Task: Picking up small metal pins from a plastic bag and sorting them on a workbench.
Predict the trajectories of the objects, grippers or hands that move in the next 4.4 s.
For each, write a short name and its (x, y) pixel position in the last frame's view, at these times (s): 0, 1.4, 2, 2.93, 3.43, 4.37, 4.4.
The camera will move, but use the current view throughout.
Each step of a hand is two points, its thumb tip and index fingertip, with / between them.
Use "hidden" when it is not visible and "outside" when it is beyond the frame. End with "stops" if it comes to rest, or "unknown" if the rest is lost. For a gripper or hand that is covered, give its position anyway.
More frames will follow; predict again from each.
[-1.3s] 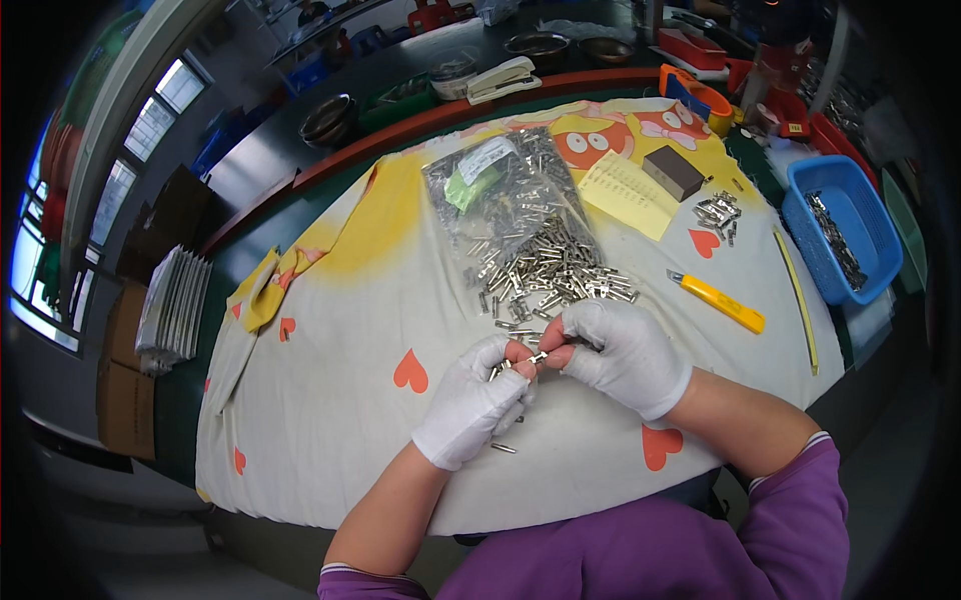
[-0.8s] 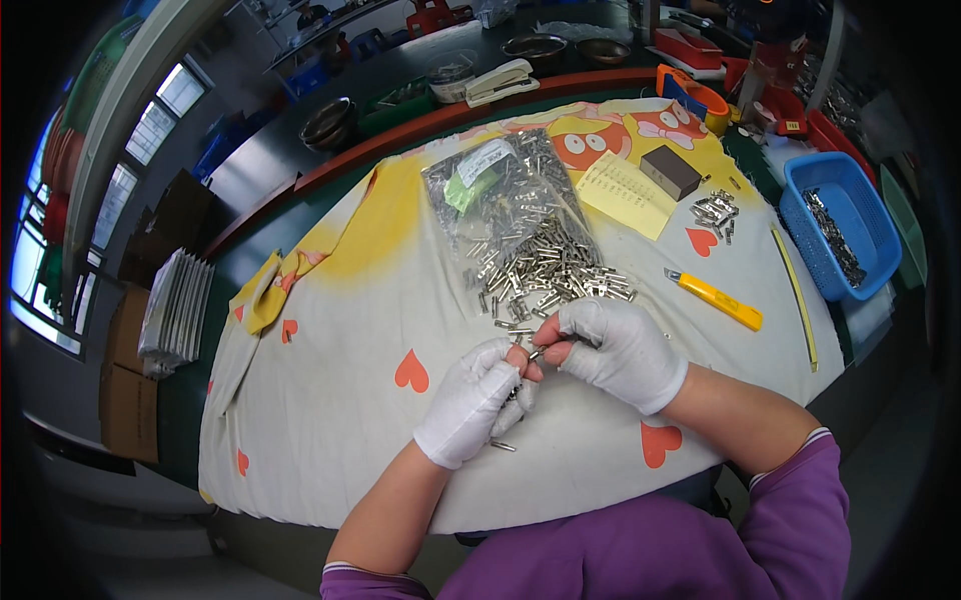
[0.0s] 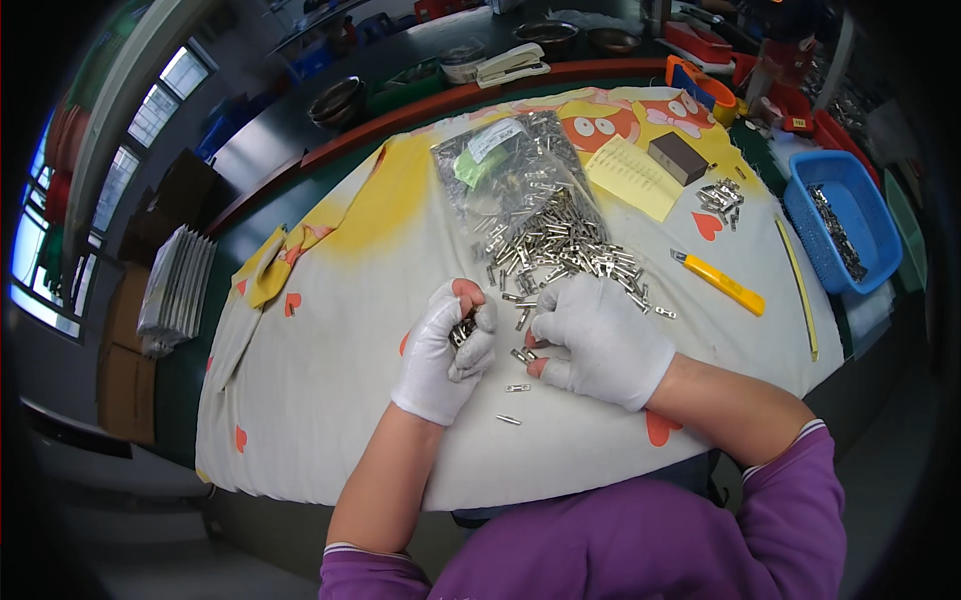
handful of metal pins: (463, 328) (500, 336) (487, 332) (468, 325) (477, 319) (515, 356) (515, 356)
small metal pin: (529, 354) (539, 326) (542, 323) hidden hidden hidden hidden
small metal pin: (518, 357) (518, 357) (518, 366) (518, 380) (536, 332) (539, 322) (539, 322)
left hand: (461, 295)/(472, 299) (535, 329)/(529, 329) (527, 319)/(536, 342) (466, 290)/(482, 296) (503, 302)/(506, 314) (523, 322)/(529, 337) (523, 322)/(530, 339)
right hand: (544, 358)/(549, 340) (556, 330)/(561, 315) (557, 330)/(560, 315) (539, 374)/(540, 363) (559, 329)/(558, 320) (555, 325)/(552, 311) (554, 325)/(552, 311)

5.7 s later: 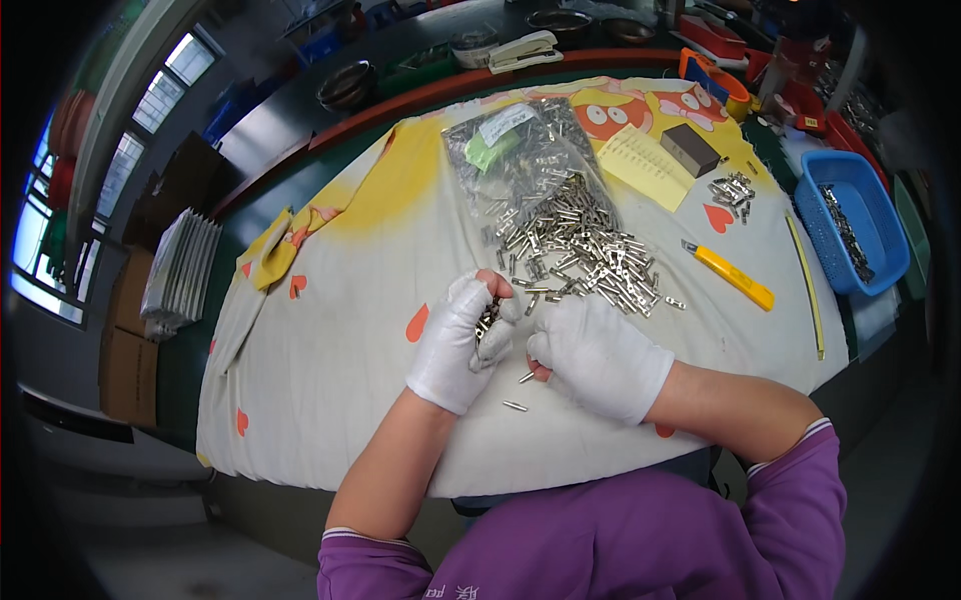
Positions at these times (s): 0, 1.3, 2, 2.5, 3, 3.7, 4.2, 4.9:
handful of metal pins: (486, 318) (506, 320) (523, 346) (475, 307) (503, 314) (515, 330) (523, 341) (512, 340)
small metal pin: (527, 376) (551, 310) hidden hidden hidden hidden hidden hidden
small metal pin: (515, 406) (515, 406) (515, 406) (516, 406) (551, 311) (552, 308) (549, 307) hidden
left hand: (483, 272)/(500, 292) (539, 310)/(536, 319) (534, 305)/(548, 319) (466, 266)/(481, 284) (540, 309)/(532, 312) (533, 302)/(535, 316) (530, 293)/(540, 320) (516, 292)/(532, 311)
right hand: (544, 366)/(553, 361) (567, 312)/(570, 299) (559, 326)/(563, 311) (531, 401)/(538, 388) (571, 311)/(574, 302) (563, 315)/(567, 299) (564, 311)/(563, 296) (560, 322)/(563, 308)

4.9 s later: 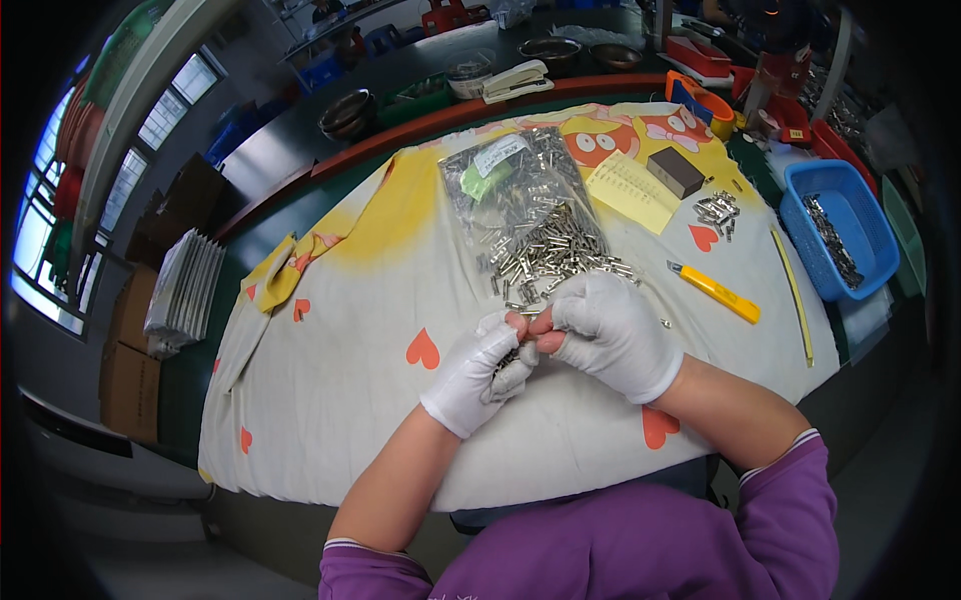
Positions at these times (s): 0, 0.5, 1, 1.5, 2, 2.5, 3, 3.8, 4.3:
handful of metal pins: (506, 360) (464, 319) (490, 335) (506, 334) (504, 341) hidden hidden (497, 335) hidden
small metal pin: hidden (527, 316) (547, 329) (549, 332) (548, 335) (549, 330) hidden hidden hidden
left hand: (509, 315)/(524, 332) (454, 280)/(468, 291) (498, 291)/(509, 302) (539, 335)/(533, 338) (536, 333)/(536, 343) (534, 340)/(538, 344) (534, 329)/(538, 340) (531, 323)/(530, 328) (526, 326)/(530, 338)
right hand: (550, 342)/(553, 329) (532, 321)/(539, 306) (560, 326)/(553, 314) (562, 335)/(558, 320) (561, 339)/(561, 320) (561, 333)/(560, 317) (556, 344)/(556, 332) (572, 328)/(577, 315) (562, 336)/(571, 317)

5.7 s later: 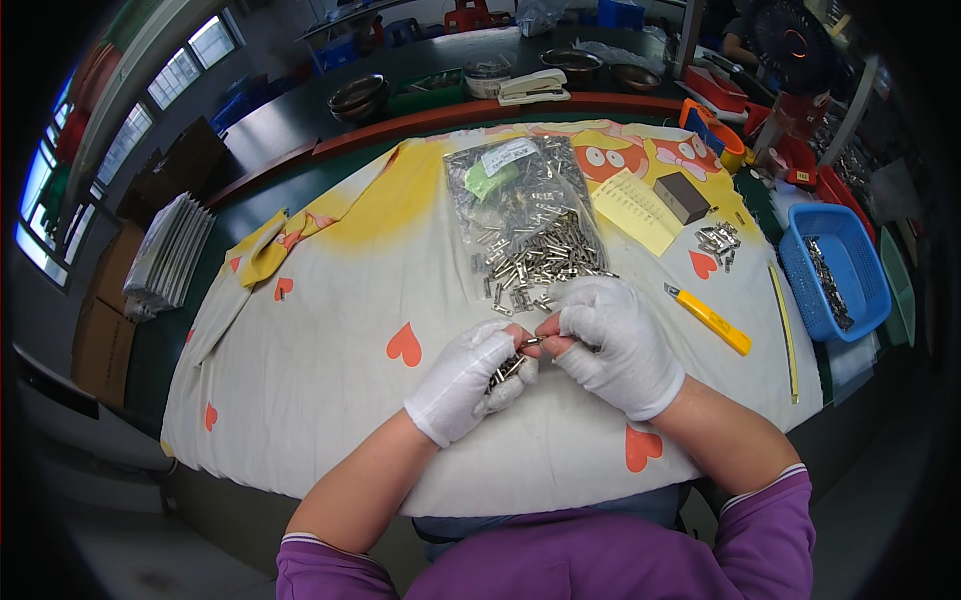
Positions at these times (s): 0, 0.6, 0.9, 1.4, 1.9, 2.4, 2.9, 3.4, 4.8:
handful of metal pins: (505, 371) (487, 357) (483, 353) (493, 342) (494, 344) (493, 343) (502, 374) (488, 363) (486, 334)
small metal pin: hidden hidden (543, 358) (543, 358) (543, 358) (543, 358) (543, 358) (539, 359) (537, 330)
left hand: (515, 326)/(529, 351) (498, 322)/(509, 338) (482, 306)/(499, 332) (524, 334)/(523, 341) (532, 348)/(523, 346) (525, 345)/(524, 345) (519, 340)/(527, 347) (501, 324)/(509, 335) (520, 329)/(516, 331)
right hand: (552, 344)/(557, 336) (566, 334)/(566, 318) (557, 347)/(561, 336) (551, 357)/(563, 340) (552, 351)/(563, 329) (553, 348)/(565, 330) (553, 347)/(563, 329) (557, 351)/(560, 336) (567, 322)/(574, 312)

